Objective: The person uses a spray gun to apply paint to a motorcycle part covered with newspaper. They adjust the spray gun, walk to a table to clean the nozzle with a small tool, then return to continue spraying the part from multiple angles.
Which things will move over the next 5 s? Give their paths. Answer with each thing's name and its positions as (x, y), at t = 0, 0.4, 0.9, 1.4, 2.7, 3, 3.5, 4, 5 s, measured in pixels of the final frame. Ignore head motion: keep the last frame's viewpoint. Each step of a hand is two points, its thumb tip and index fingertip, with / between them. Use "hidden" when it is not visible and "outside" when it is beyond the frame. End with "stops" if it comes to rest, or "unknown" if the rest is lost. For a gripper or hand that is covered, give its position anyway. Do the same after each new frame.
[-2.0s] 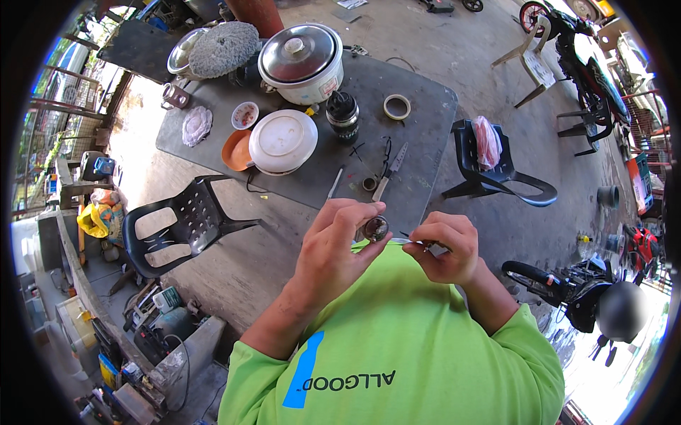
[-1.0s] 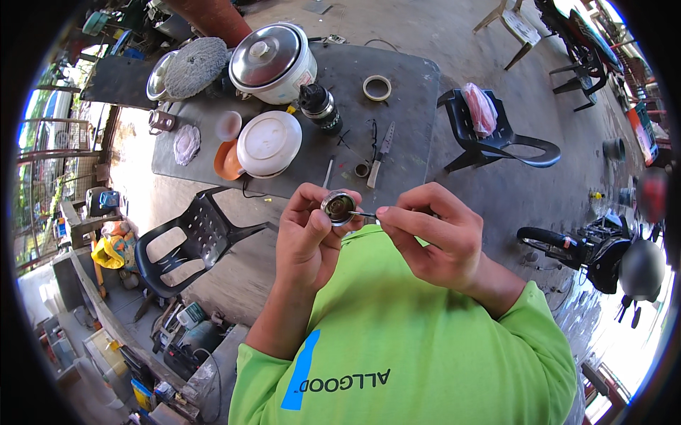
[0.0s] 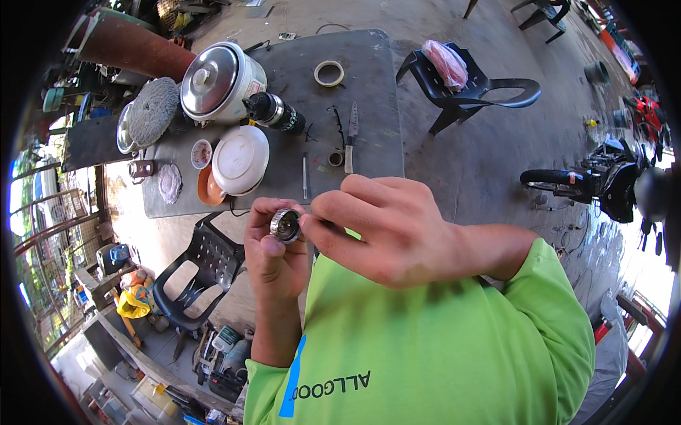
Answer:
round metal nozzle cap: (285, 225) (288, 218) (279, 208) (293, 212) (325, 219) (323, 211) (308, 208) (305, 208) (316, 195)
thin metal cleaning tool: (331, 211) (324, 207) (316, 202) hidden (389, 253) (416, 236) (391, 171) (340, 211) (344, 210)
left hand: (263, 252)/(277, 203) (262, 236)/(280, 197) (248, 228)/(272, 186) (266, 232)/(283, 188) (341, 219)/(310, 200) (339, 214)/(303, 199) (289, 213)/(292, 211) (274, 221)/(290, 202) (317, 199)/(309, 188)
right hand: (344, 246)/(330, 226) (343, 237)/(324, 218) (338, 205)/(334, 196) (346, 223)/(321, 208) (370, 229)/(323, 214) (370, 232)/(381, 224) (381, 196)/(387, 171) (370, 217)/(360, 212) (356, 213)/(350, 205)

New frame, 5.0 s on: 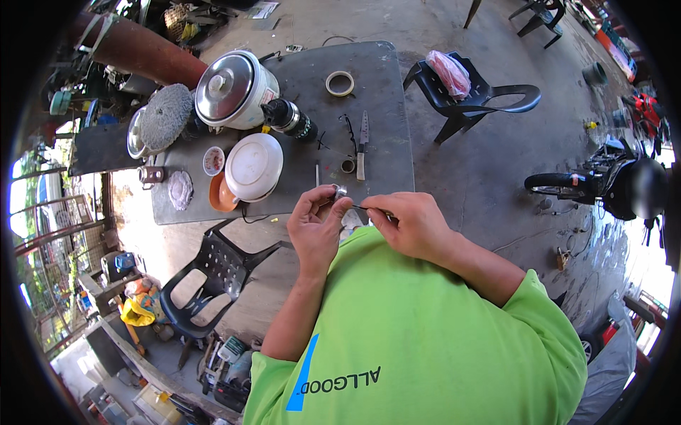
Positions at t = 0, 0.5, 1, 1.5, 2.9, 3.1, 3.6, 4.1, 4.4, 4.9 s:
round metal nozzle cap: (336, 194) (330, 223) (482, 264) (551, 284) hidden hidden hidden hidden hidden hidden
metal spray gun with paint cup: hidden hidden (552, 209) (552, 209) (564, 226) (593, 234) (632, 247) (662, 267) (663, 277) (654, 270)
blue air hose: hidden hidden hidden (625, 271) (604, 249) (625, 264) (646, 258) (646, 251) (648, 268) (657, 248)
left hand: (337, 198)/(329, 189) (339, 219)/(342, 207) (483, 262)/(488, 259) (555, 279)/(553, 284) (565, 230)/(565, 225) (590, 245)/(589, 242) (629, 264)/(630, 261) (659, 287)/(658, 287) (661, 269)/(661, 269) (656, 262)/(655, 263)
right hand: (375, 211)/(369, 204) (378, 183)/(383, 171) (489, 280)/(491, 258) (537, 287)/(540, 277) (567, 271)/(565, 271) (583, 269)/(586, 269) (621, 259)/(622, 255) (655, 269)/(657, 267) (657, 281)/(658, 280) (650, 276)/(651, 275)

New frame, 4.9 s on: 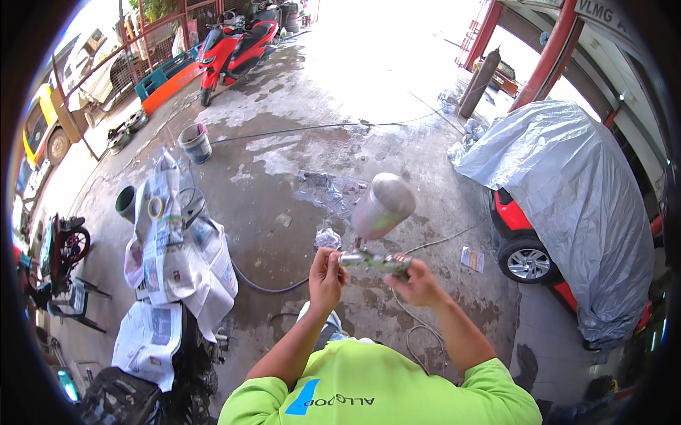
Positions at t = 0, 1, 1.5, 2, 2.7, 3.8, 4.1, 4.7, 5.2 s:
round metal nozzle cap: hidden hidden (308, 155) (303, 152) (297, 158) (295, 149) (295, 153) (294, 142) (289, 150)
metal spray gun with paint cup: (378, 239) (319, 170) (313, 130) (304, 127) (298, 133) stops
blue air hose: (266, 289) (238, 166) (269, 130) (268, 149) (262, 155) (259, 167) (259, 166) (258, 171) (258, 175)
left hand: (336, 253)/(340, 259) (280, 210)/(283, 214) (313, 156)/(306, 156) (304, 151)/(300, 151) (286, 152)/(299, 158) (286, 143)/(295, 149) (298, 149)/(295, 151) (279, 139)/(293, 144) (281, 146)/(297, 154)
right hand: (388, 281)/(388, 270) (327, 189)/(319, 180) (325, 140)/(322, 137) (319, 135)/(313, 132) (314, 142)/(302, 142) (312, 133)/(299, 133) (313, 135)/(301, 136) (313, 134)/(301, 136) (310, 139)/(296, 136)

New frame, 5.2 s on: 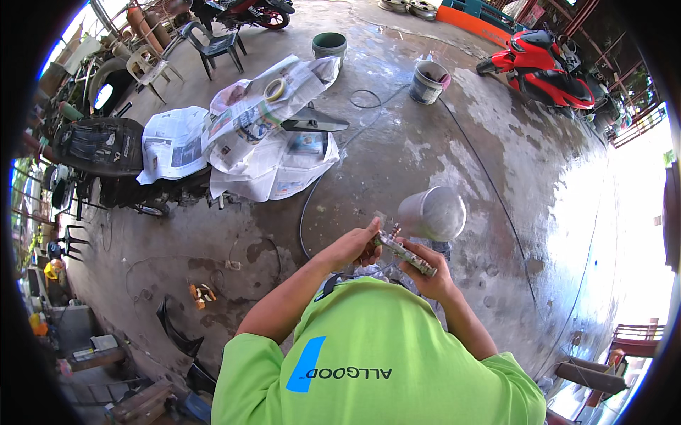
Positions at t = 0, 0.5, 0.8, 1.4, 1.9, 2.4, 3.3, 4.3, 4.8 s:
round metal nozzle cap: (378, 236) (358, 222) (344, 219) (320, 222) hidden hidden hidden hidden hidden
metal spray gun with paint cup: (413, 238) (396, 224) (378, 217) (339, 226) (342, 176) (336, 163) (328, 155) (324, 151) (332, 154)
blue air hose: (302, 216) (287, 209) (273, 205) (258, 197) (279, 197) (292, 179) (296, 177) (300, 172) (306, 153)
left hand: (378, 222)/(378, 249) (355, 205)/(364, 230) (338, 205)/(355, 224) (321, 209)/(317, 229) (342, 220)/(351, 224) (328, 205)/(334, 204) (316, 188)/(323, 189) (316, 188)/(321, 187) (326, 283)/(320, 278)
right hand: (402, 264)/(400, 240) (374, 256)/(376, 224) (358, 248)/(362, 220) (324, 247)/(323, 219) (327, 195)/(334, 183) (322, 168)/(328, 166) (313, 158)/(320, 156) (310, 156)/(318, 151) (314, 160)/(327, 150)

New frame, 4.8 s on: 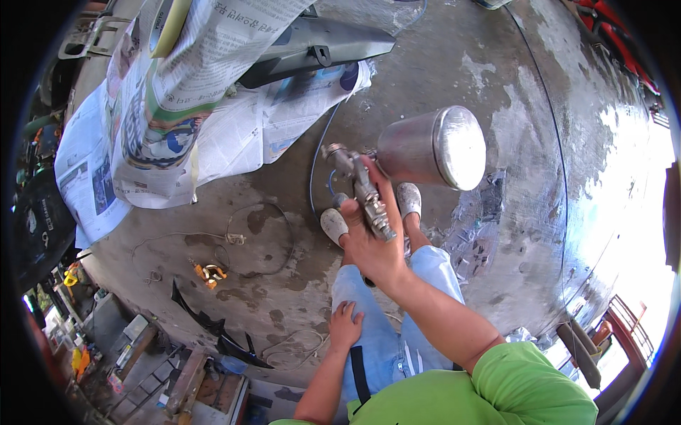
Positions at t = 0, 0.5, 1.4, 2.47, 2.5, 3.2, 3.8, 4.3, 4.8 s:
metal spray gun with paint cup: (385, 175) (383, 141) (472, 81) (370, 86) (364, 87) (445, 43) (482, 23) outside outside
blue air hose: (313, 175) (319, 177) (340, 162) (440, 145) (441, 145) (385, 147) (378, 140) (422, 32) (441, 40)
left hand: (361, 310)/(352, 298) (369, 315)/(359, 300) (376, 311)/(364, 298) (388, 310)/(375, 299) (388, 310)/(375, 299) (386, 304)/(374, 293) (408, 277)/(395, 264) (411, 229)/(399, 219) (481, 190)/(465, 186)
right hand: (339, 202)/(369, 157) (339, 168)/(354, 136) (450, 88)/(456, 80) (339, 129)/(339, 95) (335, 131)/(336, 95) (420, 50)/(414, 64) (466, 21)/(464, 42) outside outside

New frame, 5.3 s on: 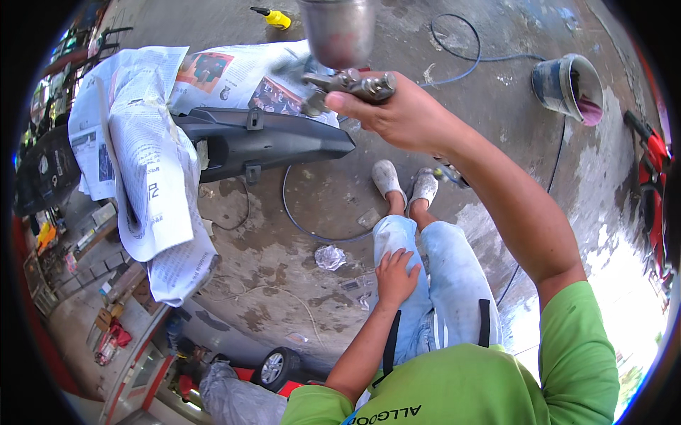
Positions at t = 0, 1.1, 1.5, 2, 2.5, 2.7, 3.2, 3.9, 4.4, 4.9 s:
metal spray gun with paint cup: (343, 69) (186, 32) (194, 29) (182, 30) (240, 27) (289, 37) (355, 68) (409, 81) (436, 112) (425, 186)
blue air hose: (303, 229) (335, 45) (326, 31) (342, 23) (360, 42) (370, 48) (392, 15) (400, 166) (398, 214) (371, 239)
left hand: (417, 267)/(409, 253) (461, 234)/(451, 231) (499, 190)/(483, 185) (515, 174)/(489, 164) (520, 173)/(491, 160) (519, 174)/(490, 160) (520, 184)/(493, 165) (441, 277)/(420, 258) (448, 298)/(429, 281) (423, 314)/(406, 304)
right hand: (324, 101)/(341, 110) (192, 54)/(204, 57) (204, 44)/(213, 47) (195, 44)/(204, 45) (265, 38)/(262, 43) (320, 45)/(307, 46) (389, 76)/(373, 76) (424, 111)/(413, 98) (429, 128)/(426, 113) (404, 205)/(410, 180)

